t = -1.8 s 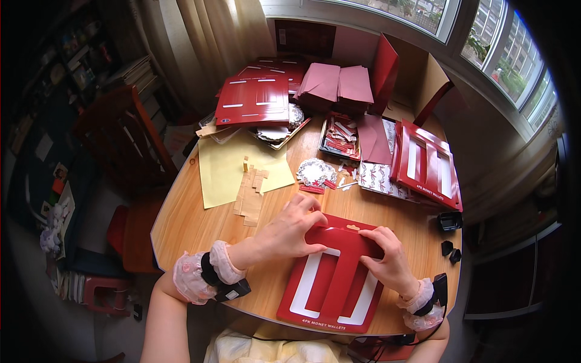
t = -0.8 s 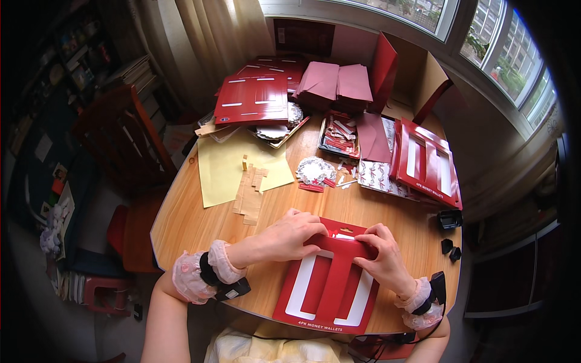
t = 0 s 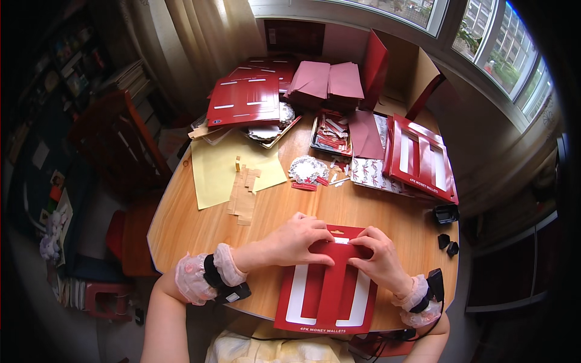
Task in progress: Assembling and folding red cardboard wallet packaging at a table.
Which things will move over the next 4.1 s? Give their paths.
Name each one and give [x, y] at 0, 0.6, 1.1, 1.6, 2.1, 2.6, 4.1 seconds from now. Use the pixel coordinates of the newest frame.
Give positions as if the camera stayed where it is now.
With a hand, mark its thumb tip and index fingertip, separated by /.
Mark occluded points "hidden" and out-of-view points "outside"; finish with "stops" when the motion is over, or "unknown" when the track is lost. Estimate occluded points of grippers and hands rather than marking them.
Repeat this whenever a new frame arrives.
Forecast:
left hand: [329, 261]/[329, 243] [328, 265]/[328, 246] [314, 258]/[319, 239] [304, 255]/[304, 242] [309, 245]/[303, 228] stops
right hand: [349, 261]/[352, 244] [357, 260]/[365, 243] [359, 262]/[366, 249] [356, 264]/[358, 248] [359, 258]/[359, 241] stops

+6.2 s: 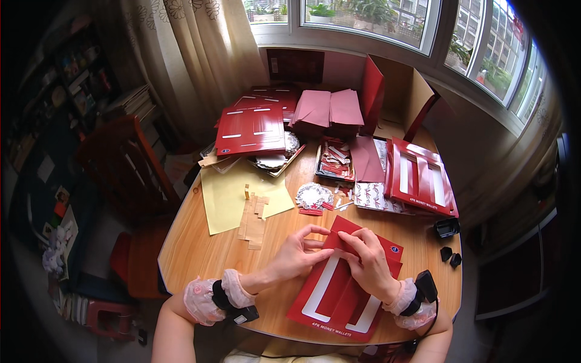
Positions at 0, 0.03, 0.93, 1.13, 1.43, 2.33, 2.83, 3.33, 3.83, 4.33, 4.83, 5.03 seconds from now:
left hand: [330, 250]/[329, 233] [330, 251]/[329, 234] [333, 255]/[330, 236] [334, 255]/[333, 231] [333, 258]/[336, 236] [333, 257]/[334, 245] [334, 259]/[339, 247] [334, 262]/[340, 250] [332, 259]/[337, 248] [331, 258]/[339, 247] [331, 262]/[338, 250] [327, 255]/[335, 244]
right hand: [344, 255]/[341, 234] [344, 255]/[342, 234] [344, 258]/[346, 238] [345, 258]/[346, 238] [345, 258]/[346, 238] [345, 264]/[354, 250] [344, 264]/[352, 251] [343, 267]/[350, 254] [366, 273]/[365, 249] [371, 272]/[366, 252] [372, 274]/[367, 253] [377, 269]/[378, 250]

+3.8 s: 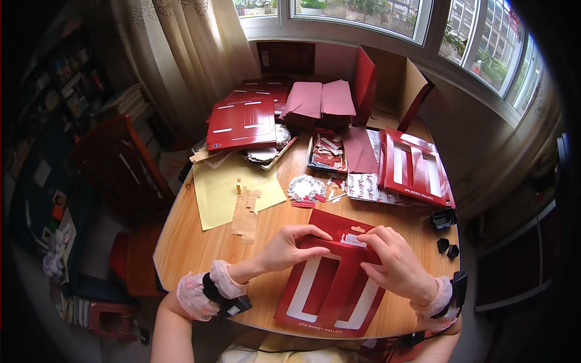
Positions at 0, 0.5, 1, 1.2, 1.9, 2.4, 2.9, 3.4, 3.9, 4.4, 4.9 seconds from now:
red cardboard wallet package: [342, 277] [343, 278] [345, 278] [342, 272] [338, 271] [335, 275] [331, 278] [331, 276] [327, 269] [334, 267] [342, 271]
left hand: [326, 252]/[331, 241] [325, 251]/[332, 240] [325, 255]/[332, 243] [321, 248]/[328, 236] [318, 245]/[324, 234] [318, 249]/[324, 238] [326, 257]/[327, 246] [323, 248]/[323, 240] [319, 244]/[319, 235] [313, 232]/[318, 230] [314, 233]/[323, 236]
right hand: [361, 266]/[359, 241] [366, 265]/[360, 245] [367, 267]/[361, 246] [372, 261]/[373, 243] [376, 262]/[377, 248] [374, 266]/[376, 257] [360, 268]/[360, 254] [358, 261]/[361, 244] [366, 256]/[375, 244] [378, 235]/[372, 231] [378, 232]/[373, 233]

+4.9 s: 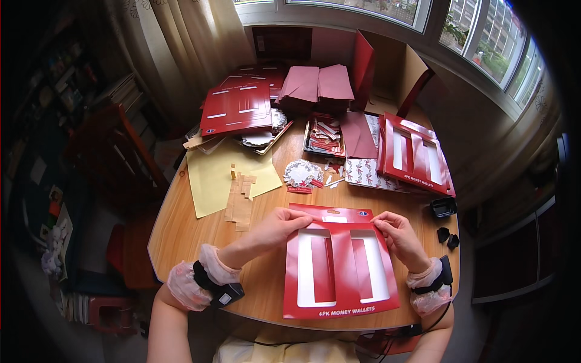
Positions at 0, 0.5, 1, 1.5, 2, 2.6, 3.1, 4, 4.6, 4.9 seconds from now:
red cardboard wallet package: [340, 260] [333, 265] [332, 267] [341, 279] [338, 264] stops
left hand: [312, 219]/[321, 223] [323, 234]/[321, 233] [325, 239]/[322, 236] [321, 229]/[320, 218] [327, 253]/[318, 245] [324, 259]/[315, 244] [322, 258]/[320, 241] [323, 246]/[316, 248] [324, 257]/[310, 250] [328, 259]/[311, 253]
right hand: [377, 220]/[373, 221] [364, 234]/[363, 236] [360, 237]/[359, 237] [355, 244]/[353, 243] [349, 226]/[353, 208] [342, 275]/[343, 264] [350, 279]/[347, 271] [333, 269]/[331, 261] [334, 266]/[323, 250] [341, 257]/[336, 243]

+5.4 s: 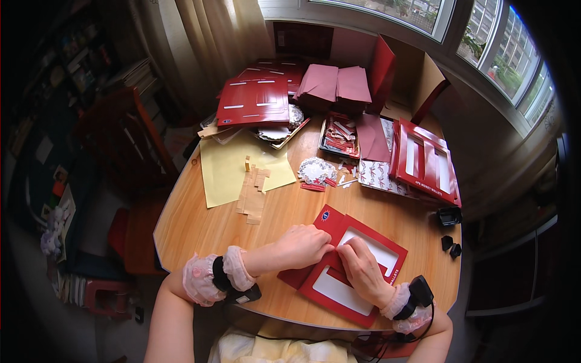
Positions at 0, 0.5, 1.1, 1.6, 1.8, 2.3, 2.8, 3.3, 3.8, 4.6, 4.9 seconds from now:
red cardboard wallet package: [343, 267] [343, 267] [343, 266] [343, 268] [342, 268] [343, 269] [344, 268] [355, 266] [354, 260] stops
left hand: [331, 248]/[321, 248] [329, 250]/[319, 249] [315, 278]/[301, 269] [305, 287]/[295, 274] [297, 292]/[292, 276] [297, 293]/[295, 275] [297, 293]/[297, 274] [323, 262]/[320, 243] [334, 241]/[331, 226] stops
right hand: [344, 259]/[342, 250] [347, 258]/[334, 234] [354, 244]/[345, 216] [342, 264]/[331, 239] [337, 269]/[327, 246] [323, 294]/[305, 279] [345, 272]/[353, 249] [350, 263]/[367, 252] [351, 252]/[367, 241] [343, 248]/[343, 233] [344, 241]/[344, 227]

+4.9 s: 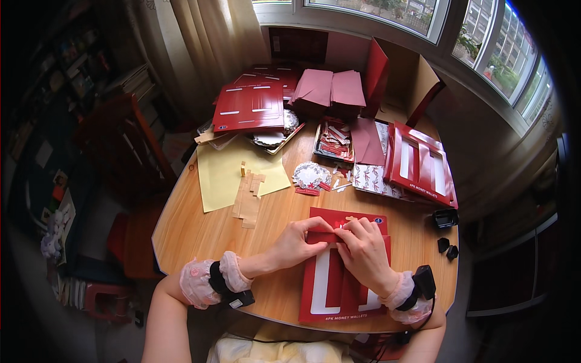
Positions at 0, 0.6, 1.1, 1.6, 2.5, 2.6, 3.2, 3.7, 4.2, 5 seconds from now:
red cardboard wallet package: [347, 266] [341, 265] [342, 269] [341, 272] [348, 275] [348, 275] [348, 270] [342, 274] [344, 280] [346, 273]
left hand: [327, 245]/[330, 232] [322, 241]/[326, 231] [321, 242]/[326, 234] [321, 236]/[327, 236] [321, 232]/[331, 234] [322, 235]/[331, 236] [322, 238]/[330, 235] [326, 248]/[335, 244] [325, 249]/[324, 248] [325, 243]/[326, 241]
right hand: [339, 244]/[338, 231] [335, 262]/[332, 251] [323, 275]/[326, 265] [324, 277]/[328, 264] [363, 268]/[357, 248] [360, 269]/[354, 247] [366, 258]/[375, 239] [361, 261]/[357, 246] [361, 263]/[360, 250] [373, 256]/[375, 243]

